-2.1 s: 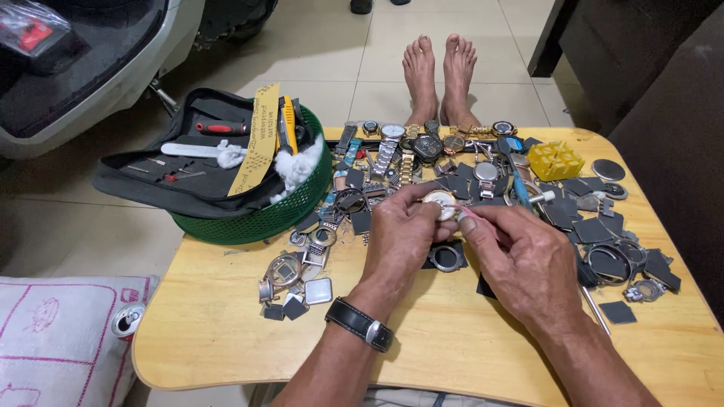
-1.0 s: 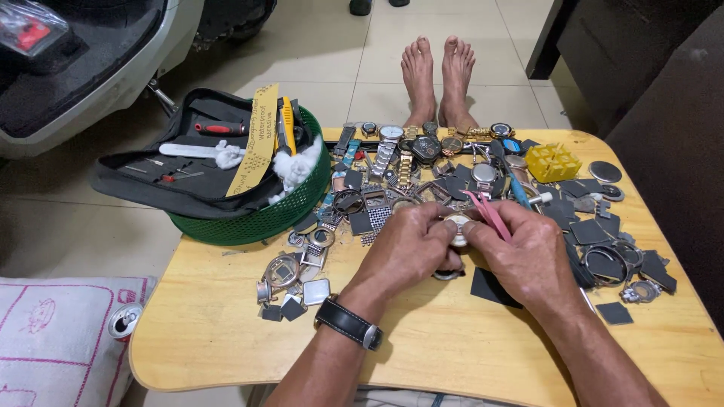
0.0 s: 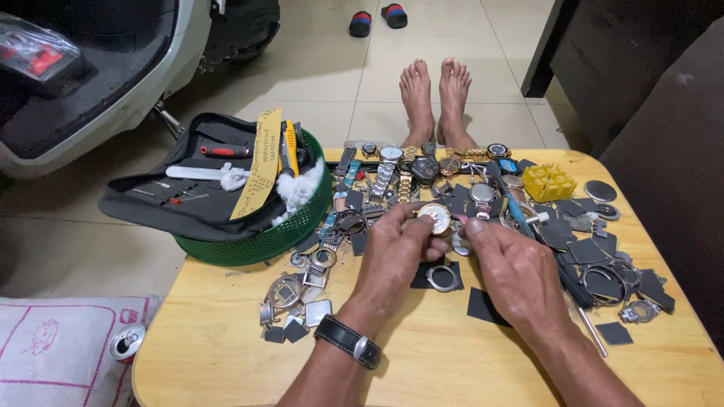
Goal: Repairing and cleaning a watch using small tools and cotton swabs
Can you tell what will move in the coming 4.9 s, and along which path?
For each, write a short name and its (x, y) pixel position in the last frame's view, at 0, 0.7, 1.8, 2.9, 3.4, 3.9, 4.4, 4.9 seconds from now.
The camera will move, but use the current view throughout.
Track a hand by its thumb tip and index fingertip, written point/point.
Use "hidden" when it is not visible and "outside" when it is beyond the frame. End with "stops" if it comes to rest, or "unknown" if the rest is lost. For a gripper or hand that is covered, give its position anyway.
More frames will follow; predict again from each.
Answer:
gold-rimmed wristwatch: (433, 218) (438, 222) (426, 216) (442, 226) stops
round silver watch case back: (460, 243) (460, 243) (460, 243) (463, 223) (457, 227) (463, 226) stops
pink tweezers: (466, 223) hidden hidden hidden hidden hidden hidden (499, 292)
left hand: (426, 220)/(429, 209) (437, 227)/(436, 209) (421, 220)/(420, 201) (429, 231)/(436, 213) (433, 228)/(442, 216) (429, 224)/(438, 214) (433, 225)/(438, 215) (441, 234)/(438, 215)
right hand: (476, 225)/(469, 247) (462, 230)/(471, 262) (477, 242)/(471, 223) (480, 222)/(483, 205) (469, 232)/(476, 209) (473, 234)/(478, 204) (479, 220)/(482, 207) (479, 223)/(481, 209)

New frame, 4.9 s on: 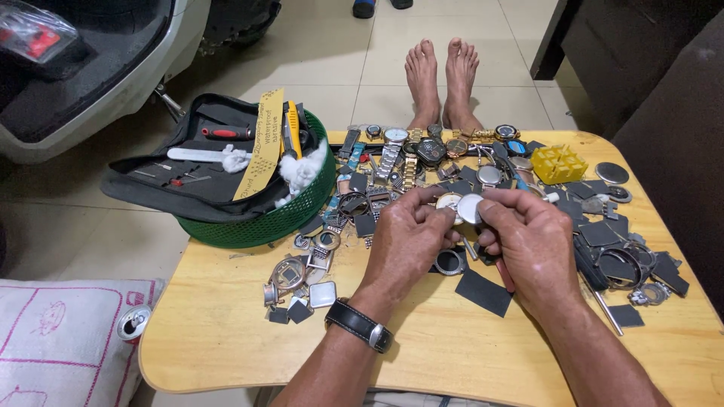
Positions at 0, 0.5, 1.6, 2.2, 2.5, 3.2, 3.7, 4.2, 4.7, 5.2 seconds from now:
left hand: (446, 216)/(443, 197) (446, 217)/(442, 197) (444, 218)/(442, 193) (444, 219)/(443, 195) (441, 214)/(440, 194) (443, 213)/(442, 194) (444, 215)/(444, 195) (444, 215)/(449, 182) (440, 217)/(452, 185) (447, 213)/(455, 199)

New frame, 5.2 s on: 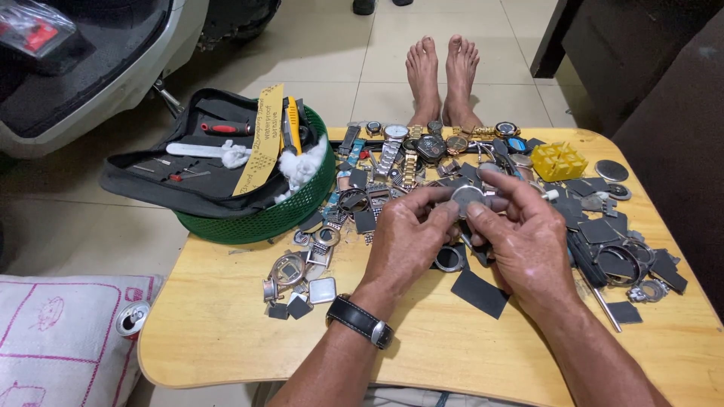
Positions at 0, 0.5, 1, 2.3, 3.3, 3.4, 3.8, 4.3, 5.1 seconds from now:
gold-rimmed wristwatch: (458, 206) (461, 205) (465, 208) (444, 202) (460, 209) stops
round silver watch case back: (468, 201) (467, 203) (475, 205) (478, 213) (468, 211) (468, 211) (464, 210) stops
left hand: (448, 210)/(455, 196) (446, 206)/(453, 198) (456, 210)/(456, 198) (450, 206)/(431, 174) (440, 209)/(459, 199) (442, 210)/(462, 200) (438, 207)/(457, 196) (441, 209)/(459, 197) (449, 213)/(464, 190)
right hand: (472, 207)/(487, 175) (473, 209)/(483, 185) (474, 211)/(487, 189) (469, 214)/(493, 198) (473, 209)/(488, 196) (472, 209)/(487, 198) (472, 211)/(482, 198) (474, 208)/(487, 194) (475, 209)/(479, 195)

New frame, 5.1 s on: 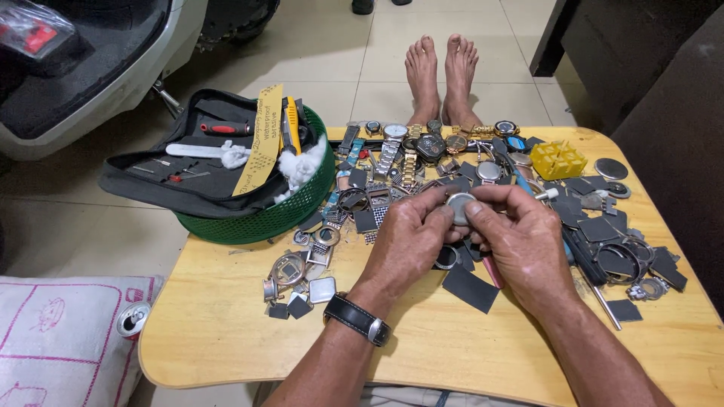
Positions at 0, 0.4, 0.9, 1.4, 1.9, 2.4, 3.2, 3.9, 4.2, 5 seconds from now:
left hand: (448, 212)/(462, 188) (454, 212)/(461, 191) (454, 211)/(461, 190) (456, 212)/(460, 202) (455, 217)/(463, 196) (448, 209)/(453, 194) (442, 194)/(450, 210) (447, 201)/(460, 214) (444, 201)/(445, 218) (447, 195)/(455, 209)
right hand: (474, 208)/(478, 193) (471, 210)/(474, 199) (472, 209)/(469, 201) (477, 207)/(469, 209) (474, 204)/(472, 210) (483, 193)/(465, 210) (472, 210)/(456, 220) (472, 202)/(457, 225) (463, 212)/(460, 235) (472, 202)/(463, 228)

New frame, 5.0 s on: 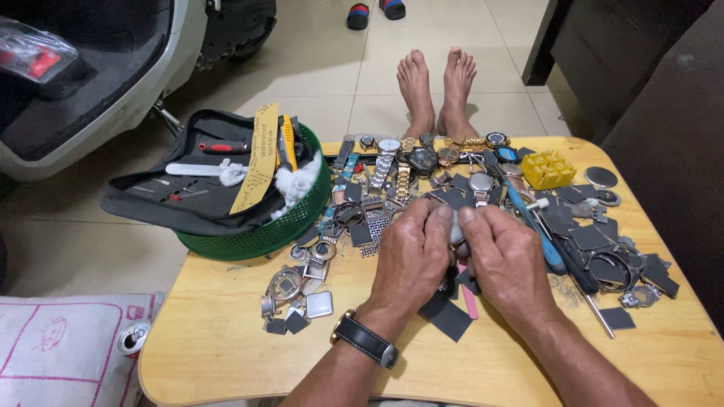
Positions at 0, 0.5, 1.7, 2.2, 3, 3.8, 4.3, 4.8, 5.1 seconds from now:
gold-rimmed wristwatch: (455, 228) (428, 212) hidden hidden (414, 206) (416, 204) stops
round silver watch case back: (455, 227) (428, 212) hidden hidden (414, 209) hidden hidden hidden (417, 200)
pink tweezers: (469, 300) (469, 300) (366, 170) (320, 174) (435, 213) (431, 220) (440, 213) (438, 218) (438, 219)
small white cotton wad: hidden hidden hidden (307, 175) (413, 196) (416, 200) (422, 198) (419, 200) (423, 207)
left hand: (442, 209)/(450, 222) (416, 208)/(416, 193) (392, 211)/(404, 188) (398, 208)/(396, 185) (395, 201)/(401, 188) (410, 212)/(407, 191) (416, 209)/(412, 193) (412, 212)/(412, 191) (409, 215)/(402, 189)
right hand: (467, 215)/(459, 240) (493, 211)/(481, 216) (377, 175)/(372, 158) (340, 172)/(331, 169) (438, 223)/(436, 210) (442, 229)/(432, 221) (449, 222)/(445, 214) (448, 228)/(441, 217) (449, 228)/(442, 221)

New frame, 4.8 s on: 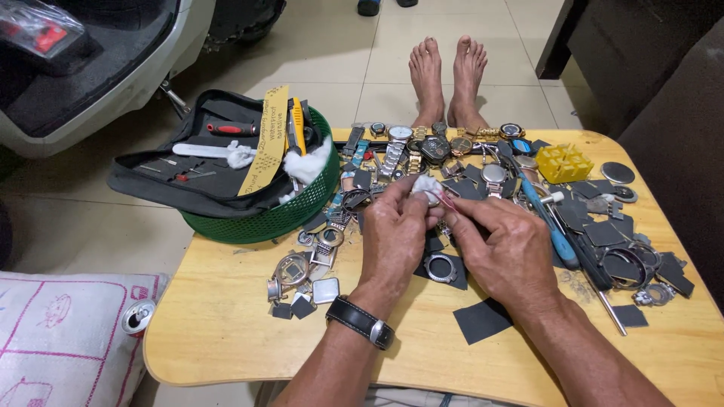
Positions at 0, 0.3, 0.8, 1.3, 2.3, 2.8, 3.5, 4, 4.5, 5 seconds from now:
left hand: (419, 199)/(419, 179) (416, 202)/(409, 176) (420, 203)/(417, 178) (422, 203)/(419, 177) (408, 181)/(411, 178) (403, 177)/(407, 175) (415, 187)/(420, 177) (411, 193)/(421, 175) stops

